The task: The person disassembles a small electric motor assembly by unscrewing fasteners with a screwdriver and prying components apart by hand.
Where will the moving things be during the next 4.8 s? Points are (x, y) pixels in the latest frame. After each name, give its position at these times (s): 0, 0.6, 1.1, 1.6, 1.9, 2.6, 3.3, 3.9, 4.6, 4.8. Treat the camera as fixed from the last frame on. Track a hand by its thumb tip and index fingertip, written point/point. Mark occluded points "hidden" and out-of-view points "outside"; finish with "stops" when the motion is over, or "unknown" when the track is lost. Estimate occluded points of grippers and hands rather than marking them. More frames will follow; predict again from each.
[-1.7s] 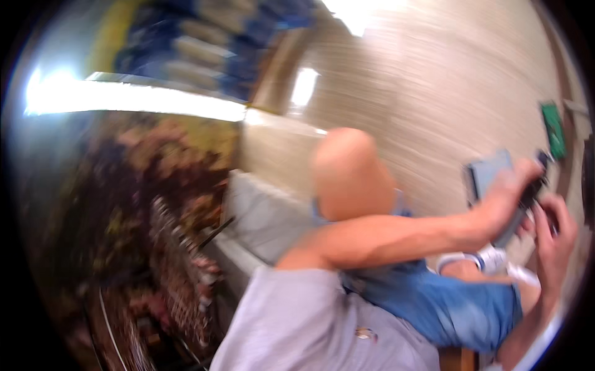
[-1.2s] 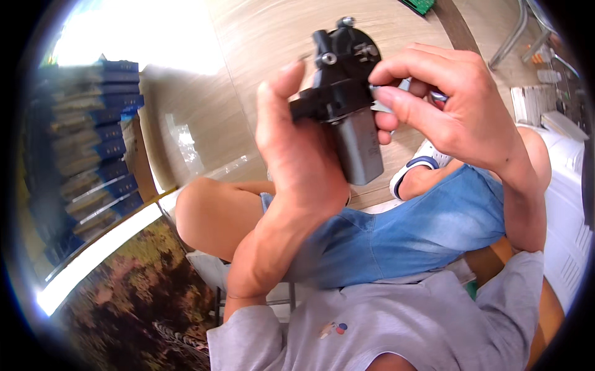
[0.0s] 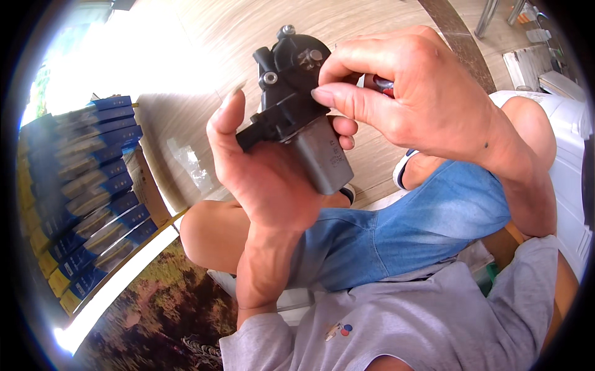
black and silver electric gear motor: (299, 109) (304, 108) (300, 108) (306, 108) (303, 107) (305, 110) (173, 138) (156, 192) (191, 167) (192, 172)
red-handled screwdriver: (383, 86) (383, 86) (387, 84) (389, 80) (390, 79) (392, 76) (456, 114) (421, 127) (408, 132) (410, 132)
small silver screw: (329, 90) (328, 90) (326, 91) (332, 89) (334, 89) hidden hidden (357, 130) hidden hidden
left hand: (227, 99)/(313, 74) (235, 93)/(321, 74) (229, 92)/(315, 71) (233, 95)/(323, 70) (229, 93)/(319, 68) (236, 93)/(324, 73) (116, 153)/(173, 81) (117, 219)/(155, 133) (149, 203)/(192, 132) (148, 203)/(191, 135)
right hand: (316, 101)/(331, 102) (337, 93)/(343, 98) (328, 94)/(319, 93) (337, 91)/(349, 96) (348, 89)/(342, 81) (342, 80)/(353, 78) (372, 52)/(378, 48) (390, 130)/(390, 129) (361, 123)/(359, 117) (361, 125)/(360, 121)

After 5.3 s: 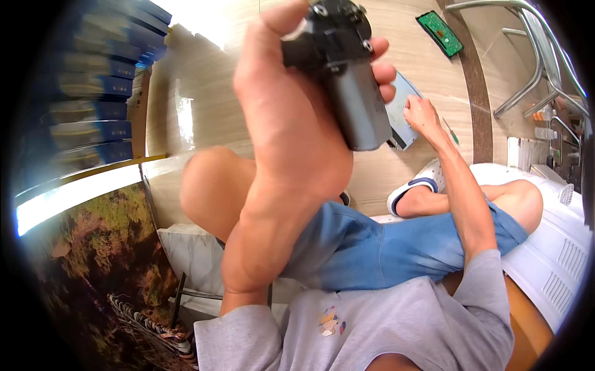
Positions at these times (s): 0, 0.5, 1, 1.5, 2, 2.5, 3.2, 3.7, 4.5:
black and silver electric gear motor: (346, 67) (392, 80) (434, 121) (435, 121) (431, 121) (435, 120) (435, 138) (436, 140) (421, 113)
red-handled screwdriver: (445, 141) (488, 101) (495, 95) (484, 95) (480, 95) (528, 88) (541, 116) (537, 113) (515, 87)
small silver screw: hidden (401, 15) (445, 69) (451, 78) (444, 76) (450, 73) (451, 92) (477, 86) (438, 61)
left hand: (302, 20)/(359, 27) (366, 35)/(407, 53) (415, 109)/(443, 103) (436, 128)/(435, 96) (442, 132)/(429, 95) (426, 104)/(439, 97) (410, 99)/(447, 121) (413, 101)/(449, 124) (406, 90)/(425, 89)
right hand: (408, 107)/(410, 106) (469, 43)/(468, 44) (473, 81)/(466, 78) (463, 78)/(459, 81) (456, 79)/(457, 86) (508, 57)/(505, 64) unknown

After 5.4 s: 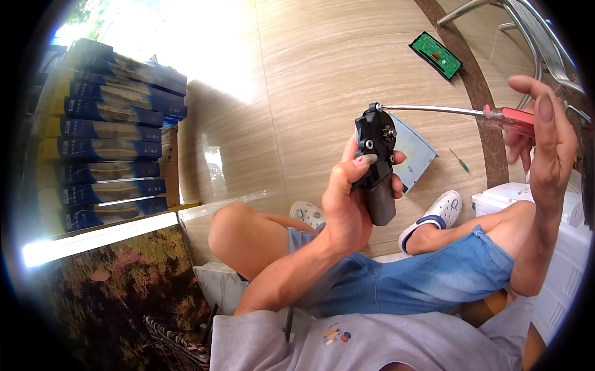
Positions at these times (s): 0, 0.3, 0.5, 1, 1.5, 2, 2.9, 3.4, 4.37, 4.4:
black and silver electric gear motor: (377, 164) (377, 163) (378, 165) (376, 166) (377, 167) (377, 167) (393, 172) stops
red-handled screwdriver: (485, 114) (488, 117) (486, 122) (485, 114) (483, 117) (521, 105) (447, 139) (457, 142) stops
small silver screw: (379, 107) (382, 105) (382, 108) (379, 107) (381, 111) (383, 111) (404, 121) (417, 128) hidden hidden
left hand: (362, 157)/(381, 128) (362, 156)/(384, 129) (360, 156)/(387, 134) (358, 156)/(385, 134) (359, 158)/(388, 136) (363, 165)/(383, 136) (403, 201)/(393, 138) (404, 204)/(391, 137) stops
right hand: (532, 102)/(517, 71) (539, 108)/(521, 76) (540, 109)/(519, 76) (533, 114)/(522, 81) (522, 123)/(521, 80) (568, 113)/(553, 84) (418, 127)/(417, 141) (420, 134)/(417, 135) (422, 127)/(420, 144) (422, 128)/(419, 147)

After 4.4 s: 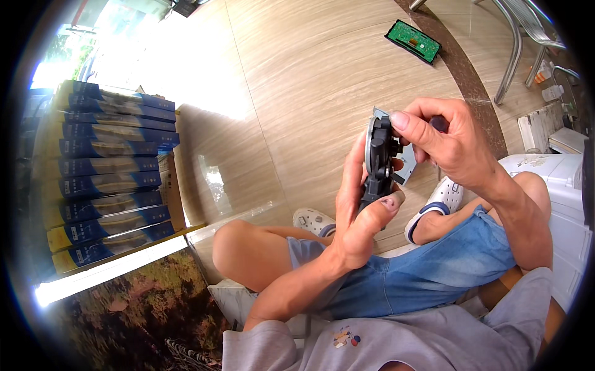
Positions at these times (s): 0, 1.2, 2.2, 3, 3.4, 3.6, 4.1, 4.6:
left hand: (391, 203)/(372, 132) (384, 191)/(378, 136) (380, 189)/(382, 141) (377, 187)/(385, 142) stops
right hand: (396, 119)/(400, 138) (397, 126)/(397, 120) (399, 129)/(399, 120) (398, 127)/(398, 121) (394, 125)/(396, 121) (392, 118)/(400, 129) (398, 127)/(397, 120) (394, 125)/(395, 121)

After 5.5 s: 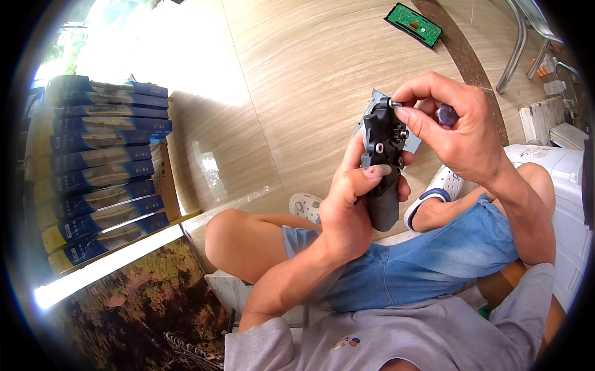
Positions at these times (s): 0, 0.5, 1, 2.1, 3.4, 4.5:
black and silver electric gear motor: (383, 161) (383, 161) (351, 158) (336, 175) (310, 118) (289, 121)
red-handled screwdriver: (445, 116) (447, 116) hidden hidden (448, 119) (389, 179)
left hand: (369, 165)/(389, 121) (370, 166)/(390, 121) (322, 135)/(361, 131) (299, 155)/(348, 147) (257, 126)/(314, 82) (244, 133)/(291, 88)
right hand: (405, 111)/(402, 101) (405, 111)/(400, 104) (406, 105)/(402, 100) (411, 114)/(409, 111) (479, 163)/(497, 119) (404, 222)/(428, 189)

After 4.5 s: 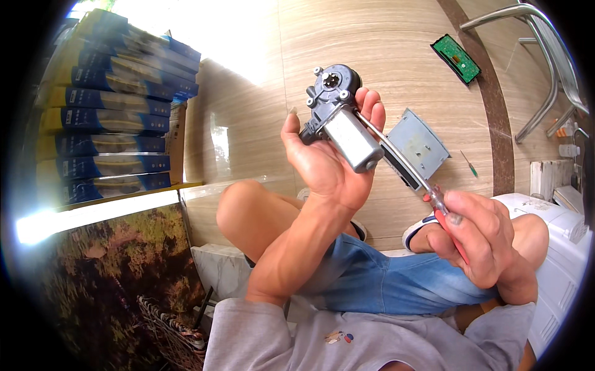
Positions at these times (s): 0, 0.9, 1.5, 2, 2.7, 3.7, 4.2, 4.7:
black and silver electric gear motor: (338, 115) (332, 115) (330, 114) (328, 115) (325, 114) (326, 114) stops
red-handled screwdriver: (429, 189) (406, 191) (407, 188) (405, 189) (408, 188) (414, 186) stops
left hand: (290, 113)/(350, 85) (289, 112)/(338, 87) (285, 115)/(338, 85) (284, 115)/(335, 85) (285, 113)/(335, 82) (280, 114)/(336, 89) (290, 114)/(338, 88) (286, 117)/(336, 93)
right hand: (433, 230)/(459, 205) (417, 220)/(398, 203) (417, 217)/(405, 199) (414, 219)/(405, 199) (417, 218)/(407, 193) (440, 194)/(403, 201) (415, 212)/(416, 186) (432, 187)/(407, 192)

